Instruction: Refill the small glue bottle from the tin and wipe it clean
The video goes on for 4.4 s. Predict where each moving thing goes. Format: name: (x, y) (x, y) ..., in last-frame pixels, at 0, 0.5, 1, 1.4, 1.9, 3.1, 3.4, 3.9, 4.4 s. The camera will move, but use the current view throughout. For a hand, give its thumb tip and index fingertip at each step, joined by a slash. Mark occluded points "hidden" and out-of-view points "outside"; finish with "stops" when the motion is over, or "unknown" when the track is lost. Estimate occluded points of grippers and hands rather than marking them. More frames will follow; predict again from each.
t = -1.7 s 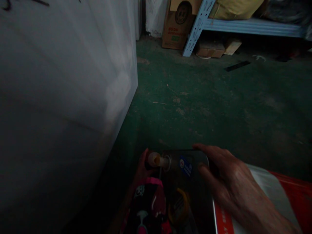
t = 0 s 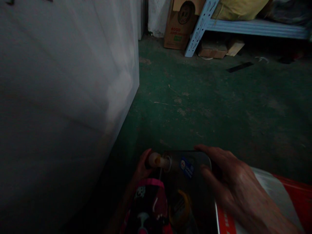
large metal glue tin: (206, 199) (206, 198) (206, 196) (207, 198) (216, 210) outside outside outside outside
small translucent glue bottle: (153, 161) (154, 161) (154, 160) (156, 161) (159, 161) (175, 161) (178, 161) (183, 162) (188, 167)
left hand: (157, 168)/(151, 150) (159, 168)/(154, 149) (159, 165)/(155, 152) (160, 169)/(157, 153) (164, 171)/(161, 151) (176, 178)/(181, 151) (178, 177)/(183, 153) (181, 178)/(188, 155) (187, 183)/(194, 159)
right hand: (205, 163)/(195, 148) (205, 163)/(195, 148) (205, 162)/(194, 148) (216, 166)/(203, 153) (237, 170)/(219, 152) outside outside outside outside

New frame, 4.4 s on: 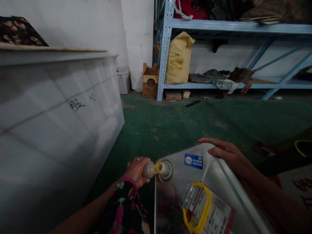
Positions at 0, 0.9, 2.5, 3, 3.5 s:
large metal glue tin: (205, 196) (207, 196) hidden hidden (260, 198)
small translucent glue bottle: (149, 170) (153, 175) hidden hidden hidden
left hand: (148, 182)/(152, 165) (150, 189)/(155, 171) unknown

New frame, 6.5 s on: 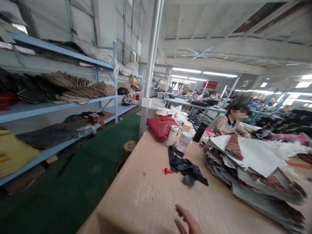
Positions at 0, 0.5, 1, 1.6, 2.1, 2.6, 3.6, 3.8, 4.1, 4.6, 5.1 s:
small translucent glue bottle: hidden hidden (163, 178) (238, 198) hidden hidden hidden hidden hidden hidden hidden
red nozzle cap: (168, 171) (169, 166) (183, 158) (268, 212) hidden hidden hidden hidden hidden hidden hidden
right hand: (177, 206)/(175, 197) (166, 169)/(166, 167) (182, 162)/(178, 161) (260, 227)/(255, 215) unknown

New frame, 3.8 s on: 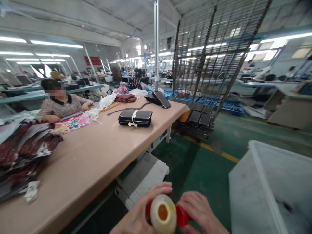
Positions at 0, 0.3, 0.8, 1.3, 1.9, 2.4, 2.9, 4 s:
small translucent glue bottle: (163, 214) (176, 163) (184, 132) (193, 114) (176, 105) (165, 105) (163, 109) (163, 110)
red nozzle cap: (181, 215) (186, 157) (190, 123) (197, 104) (178, 96) (166, 94) (162, 101) (162, 105)
left hand: outside/(172, 192) (184, 175)/(177, 151) (192, 136)/(182, 126) (200, 118)/(190, 111) (180, 106)/(174, 102) (169, 106)/(161, 103) (165, 109)/(158, 109) (167, 110)/(159, 110)
right hand: (176, 225)/(177, 215) (186, 168)/(186, 166) (189, 133)/(191, 132) (197, 111)/(198, 110) (179, 102)/(179, 101) (167, 99)/(166, 98) (164, 105)/(163, 104) (163, 107)/(164, 106)

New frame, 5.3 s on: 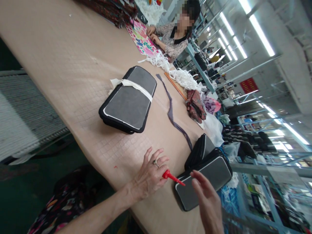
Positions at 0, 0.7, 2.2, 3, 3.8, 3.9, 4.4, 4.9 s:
small translucent glue bottle: (160, 173) (159, 175) (159, 175) (166, 155) (163, 142) stops
red nozzle cap: (171, 176) (172, 177) (174, 180) (181, 160) (178, 144) stops
left hand: (166, 175)/(169, 172) (159, 179)/(167, 161) (161, 182)/(160, 164) (169, 160)/(167, 147) (165, 150)/(161, 134) stops
right hand: (192, 178)/(192, 171) (165, 177)/(168, 171) (168, 184)/(173, 175) (174, 162)/(180, 154) (171, 144)/(174, 140) (171, 144)/(174, 140) (173, 143)/(175, 138) (176, 145)/(179, 139)

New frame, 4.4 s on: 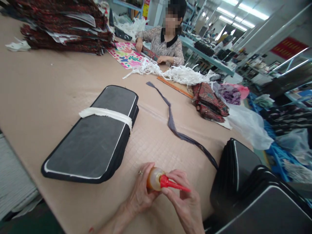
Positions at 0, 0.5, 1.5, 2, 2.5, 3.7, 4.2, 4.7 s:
small translucent glue bottle: (156, 179) (157, 178) (156, 177) (157, 178) (157, 178) (164, 174) (160, 180) (159, 179)
red nozzle cap: (170, 184) (176, 178) hidden hidden (198, 179) (177, 169) (179, 172) (179, 174)
left hand: (162, 191)/(154, 164) (161, 189)/(156, 164) (161, 189)/(156, 165) (161, 188)/(156, 165) (159, 186)/(156, 164) (163, 186)/(162, 161) (158, 189)/(160, 165) (157, 187)/(161, 165)
right hand: (165, 186)/(167, 177) (175, 185)/(180, 169) unknown

